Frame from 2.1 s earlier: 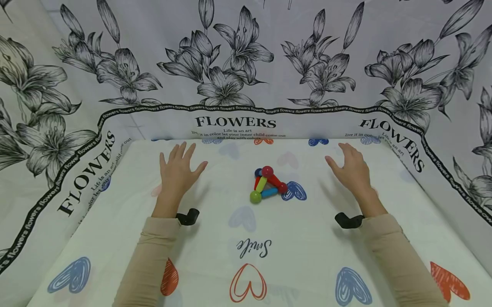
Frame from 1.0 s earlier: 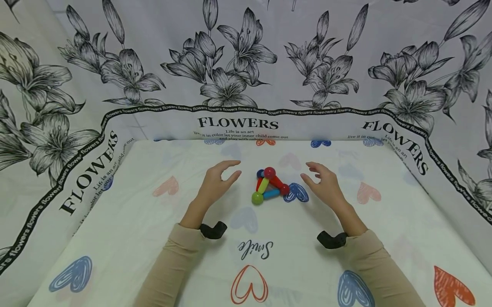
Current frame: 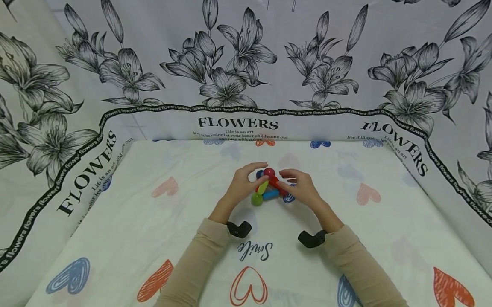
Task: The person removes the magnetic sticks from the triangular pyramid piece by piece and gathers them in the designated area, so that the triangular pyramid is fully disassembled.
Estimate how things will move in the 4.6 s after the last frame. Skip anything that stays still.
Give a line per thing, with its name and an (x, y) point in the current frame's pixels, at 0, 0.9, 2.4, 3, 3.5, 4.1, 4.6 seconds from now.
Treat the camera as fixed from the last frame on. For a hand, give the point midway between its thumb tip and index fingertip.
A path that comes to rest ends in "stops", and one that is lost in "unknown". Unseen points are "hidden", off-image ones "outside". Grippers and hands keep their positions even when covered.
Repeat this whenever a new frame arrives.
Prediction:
red magnetic ball: (270, 173) (269, 174) (260, 174) (252, 174) (244, 177) (236, 182) (233, 186)
blue magnetic stick: hidden (261, 175) hidden hidden (252, 178) (246, 180) (245, 183)
lime green magnetic stick: (263, 188) (261, 191) (259, 190) (255, 189) (251, 191) (248, 193) (246, 196)
left hand: (263, 172) (270, 173) (260, 174) (251, 174) (243, 177) (235, 183) (232, 188)
right hand: (274, 178) (268, 179) (278, 177) (286, 179) (290, 184) (292, 187) (295, 190)

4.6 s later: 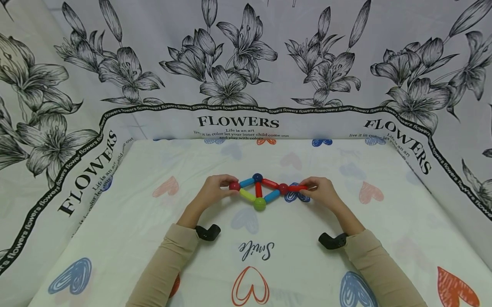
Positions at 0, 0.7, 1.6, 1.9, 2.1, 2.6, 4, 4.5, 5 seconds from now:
red magnetic ball: (234, 186) (236, 190) (240, 192) (240, 193) (240, 193) (240, 194) (241, 196) (240, 194) (236, 189)
left hand: (233, 188) (236, 192) (238, 195) (239, 195) (239, 195) (239, 196) (240, 199) (239, 198) (235, 192)
right hand: (296, 189) (299, 191) (276, 195) (265, 197) (258, 197) (244, 198) (242, 201) stops

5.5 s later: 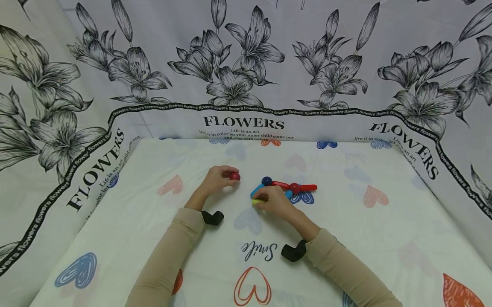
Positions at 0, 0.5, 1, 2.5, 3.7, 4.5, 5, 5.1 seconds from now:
magnetic stick-and-ball pyramid: (281, 187) (281, 187) (281, 186) (275, 194) (275, 194) (276, 195) stops
red magnetic ball: (234, 177) (229, 169) (238, 163) (269, 164) stops
left hand: (232, 177) (226, 169) (236, 162) (265, 163) (256, 182) (258, 190) stops
right hand: (248, 203) (248, 203) (248, 201) (267, 197) (268, 181) (261, 182) stops

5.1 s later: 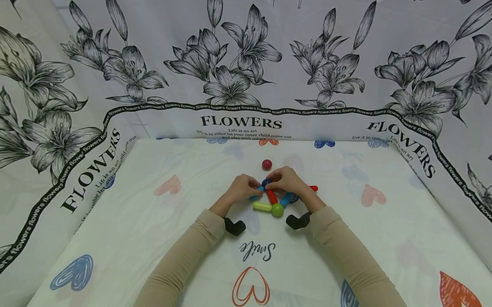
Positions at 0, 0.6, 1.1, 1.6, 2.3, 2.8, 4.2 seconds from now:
blue magnetic stick: (258, 192) (254, 187) (246, 184) (231, 180) (218, 175) (217, 174) hidden
left hand: (257, 191) (253, 189) (244, 186) (230, 181) (217, 176) (216, 176) (231, 186)

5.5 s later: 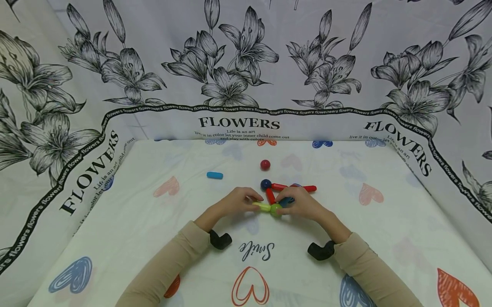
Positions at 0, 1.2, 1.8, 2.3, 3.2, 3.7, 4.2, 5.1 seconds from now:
lime green magnetic stick: (262, 206) (262, 206) (254, 205) (245, 201) (226, 192) (216, 188) (213, 185) (213, 185)
left hand: (256, 206) (262, 211) (254, 209) (244, 205) (225, 194) (214, 191) (210, 187) (210, 184)

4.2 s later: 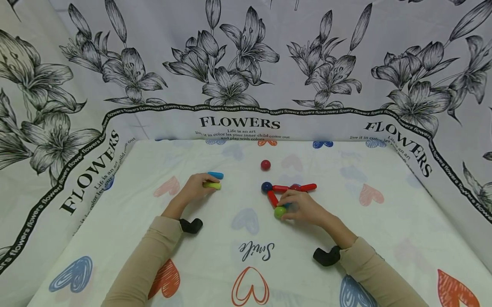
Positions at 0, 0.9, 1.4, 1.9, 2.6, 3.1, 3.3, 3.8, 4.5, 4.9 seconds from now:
left hand: (211, 187) (211, 184) (223, 184) (241, 186) (259, 185) (264, 187) (265, 188) (264, 191) stops
right hand: (274, 214) (274, 212) (276, 202) (276, 193) (271, 187) (271, 189) stops

